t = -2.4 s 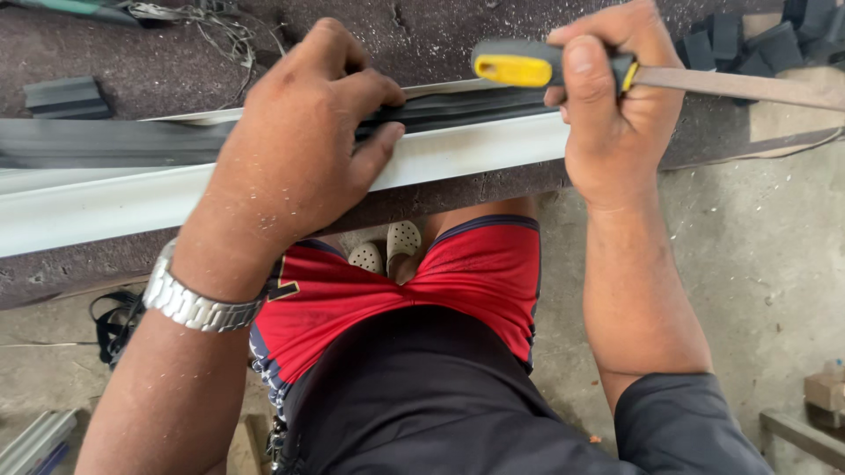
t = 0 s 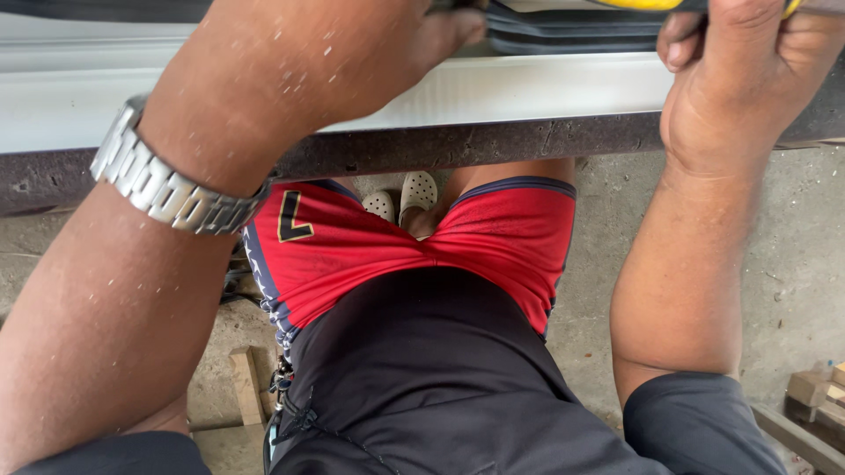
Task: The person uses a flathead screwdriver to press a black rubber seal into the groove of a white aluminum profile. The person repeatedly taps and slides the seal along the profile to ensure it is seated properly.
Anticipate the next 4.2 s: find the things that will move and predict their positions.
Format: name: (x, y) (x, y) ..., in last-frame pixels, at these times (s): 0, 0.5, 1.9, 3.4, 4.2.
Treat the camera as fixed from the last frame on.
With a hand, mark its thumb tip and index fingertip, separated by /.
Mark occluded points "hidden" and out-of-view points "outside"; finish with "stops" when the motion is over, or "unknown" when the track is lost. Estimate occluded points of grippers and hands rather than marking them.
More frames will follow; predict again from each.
metal file with yellow and black handle: (799, 5) (759, 62) (817, 55) (836, 41) (717, 18)
long black rubber seal: (495, 29) (457, 38) (370, 49) (360, 50) (364, 56)
right hand: outside/(701, 32) (670, 18)/(692, 2) (676, 43)/outside (632, 33)/(658, 9) (618, 9)/(638, 5)

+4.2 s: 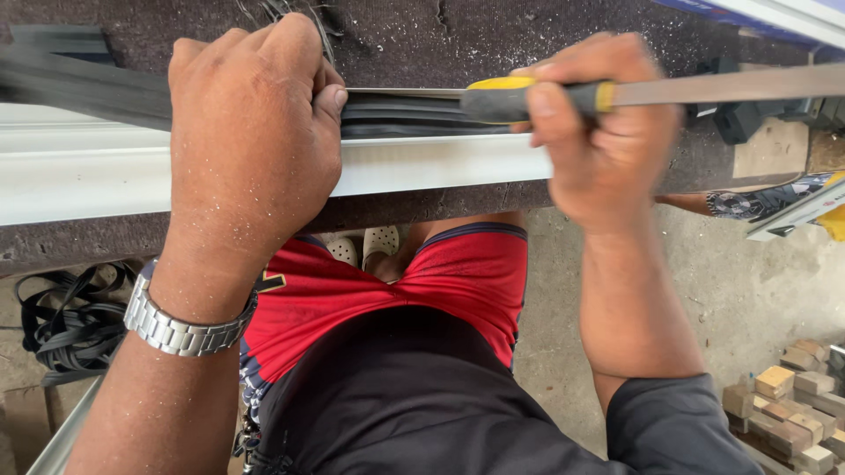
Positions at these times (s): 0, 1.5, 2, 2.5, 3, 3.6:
metal file with yellow and black handle: (647, 92) (752, 143) (673, 63) (624, 59) hidden hidden
long black rubber seal: (354, 113) (356, 105) (358, 108) (378, 112) (436, 98) (419, 68)
left hand: (329, 80)/(313, 96) (331, 71)/(316, 92) (334, 79)/(320, 96) (392, 116)/(374, 68) (439, 104)/(455, 86) (460, 77)/(443, 66)
right hand: (573, 84)/(586, 78) (593, 93)/(612, 88) (597, 68)/(610, 70) (678, 45)/(649, 72) (657, 70)/(622, 108) (654, 58)/(627, 86)

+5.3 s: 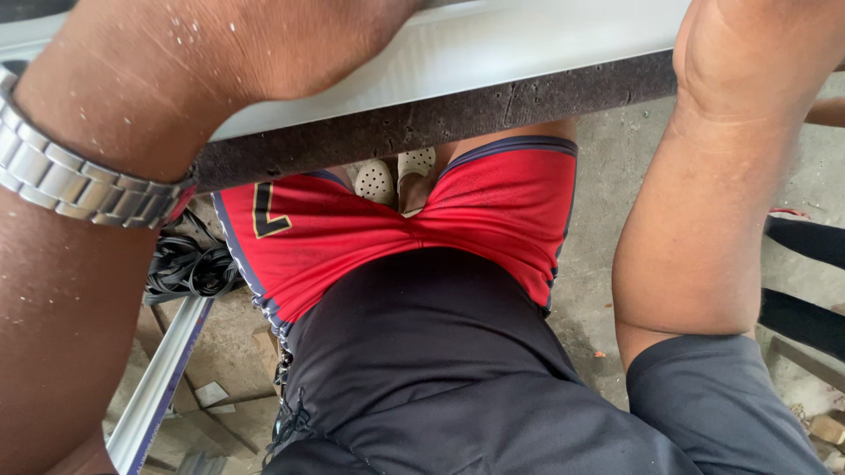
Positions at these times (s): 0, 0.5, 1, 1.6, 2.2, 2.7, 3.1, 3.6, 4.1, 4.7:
long black rubber seal: hidden hidden outside (150, 2) (140, 23) (139, 16) (141, 16) (147, 17) (142, 22) (283, 63)

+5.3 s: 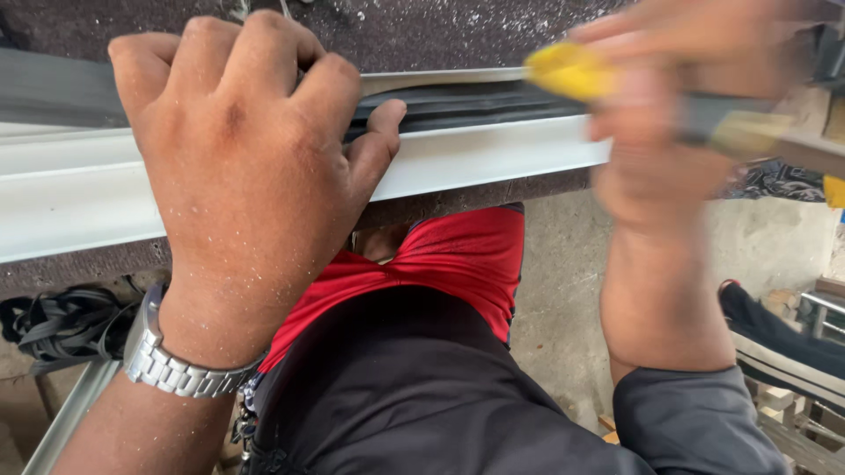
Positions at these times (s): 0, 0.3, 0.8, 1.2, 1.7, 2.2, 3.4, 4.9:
metal file with yellow and black handle: (786, 142) (725, 73) (696, 90) (619, 106) (701, 92) (586, 88) (622, 66) (660, 96)
long black rubber seal: (350, 116) (348, 119) (329, 123) (306, 130) (304, 123) (297, 137) (292, 129) (288, 122)
white aluminum profile: (211, 178) (252, 170) (279, 178) (266, 187) (273, 183) (267, 193) (258, 189) (219, 181)
left hand: (355, 132)/(318, 122) (350, 147)/(297, 118) (276, 156)/(206, 131) (265, 148)/(201, 134) (257, 144)/(201, 143) (255, 131)/(210, 140) (265, 116)/(222, 134) (261, 100)/(234, 101)
right hand: (615, 61)/(608, 53) (590, 83)/(615, 46) (607, 114)/(626, 85) (567, 107)/(584, 76) (584, 68)/(590, 51) (541, 93)/(550, 71) (504, 97)/(519, 73) (455, 69)/(434, 23)

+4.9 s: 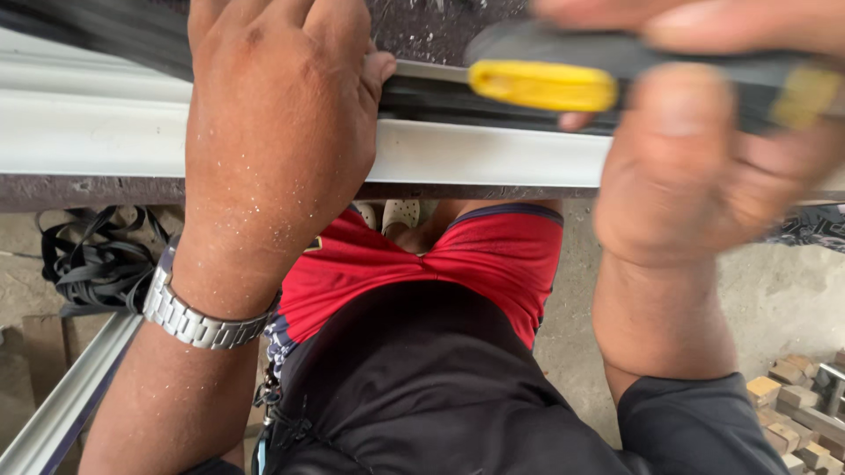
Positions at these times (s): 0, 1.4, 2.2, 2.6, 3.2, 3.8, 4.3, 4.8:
metal file with yellow and black handle: (812, 99) (650, 87) (823, 132) (834, 111) outside outside outside (794, 222)
long black rubber seal: (389, 95) (326, 95) (317, 89) (318, 83) (315, 81) (310, 90) (284, 88) (379, 107)
white aluminum profile: (317, 142) (291, 144) (301, 141) (302, 135) (297, 136) (293, 143) (261, 138) (464, 167)
left hand: (368, 71)/(347, 68) (280, 101)/(248, 81) (273, 86)/(226, 87) (263, 62)/(242, 53) (217, 60)/(209, 74) (197, 72)/(180, 87) (165, 65)/(139, 81) (309, 89)/(262, 111)
right hand: (595, 55)/(580, 11) (577, 103)/(597, 84) (694, 107)/(691, 101) (700, 100)/(702, 89) (801, 138)/(792, 109) outside/(834, 132) (811, 223)/(821, 219) (741, 218)/(761, 200)

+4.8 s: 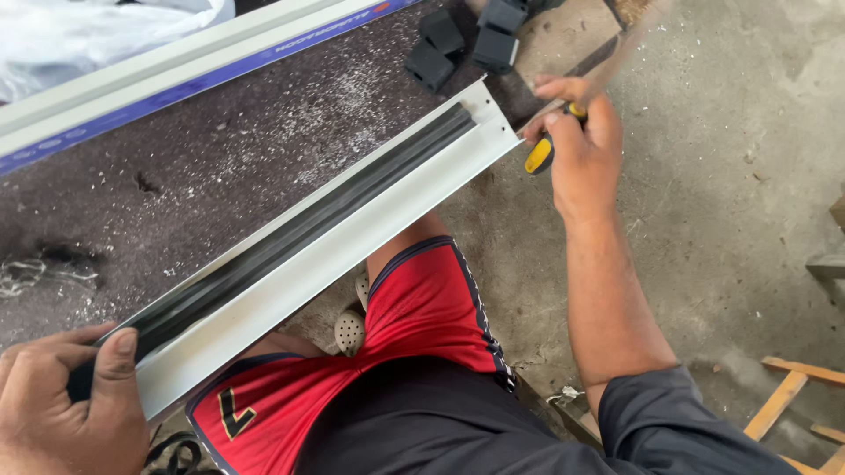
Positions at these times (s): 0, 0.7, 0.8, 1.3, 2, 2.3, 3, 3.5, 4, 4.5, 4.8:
metal file with yellow and black handle: (594, 84) (626, 51) (628, 51) outside (664, 15) (645, 54) (678, 30) (633, 22) (524, 31) (577, 29) (635, 4)
long black rubber seal: (198, 300) (222, 267) (223, 265) (232, 223) (289, 204) (308, 196) (390, 131) (294, 192) (249, 245) (253, 245) (263, 242)
white aluminum profile: (211, 336) (231, 305) (232, 305) (231, 267) (295, 246) (311, 240) (333, 209) (309, 238) (310, 254) (325, 254) (327, 254)
left hand: (124, 348)/(109, 383) (174, 295)/(159, 332) (179, 290)/(163, 326) (198, 237)/(178, 269) (266, 213)/(247, 244) (298, 194)/(276, 228) (402, 143)/(371, 149) (277, 202)/(240, 222) (199, 264)/(158, 288) (161, 296)/(142, 318) (166, 297)/(152, 309)
right hand: (551, 118)/(546, 94) (588, 82)/(587, 70) (594, 81)/(593, 70) outside (638, 35)/(635, 30) (609, 80)/(616, 70) (627, 48)/(658, 27) (594, 47)/(594, 35) outside/(537, 7) (532, 51)/(535, 40) (596, 9)/(582, 6)

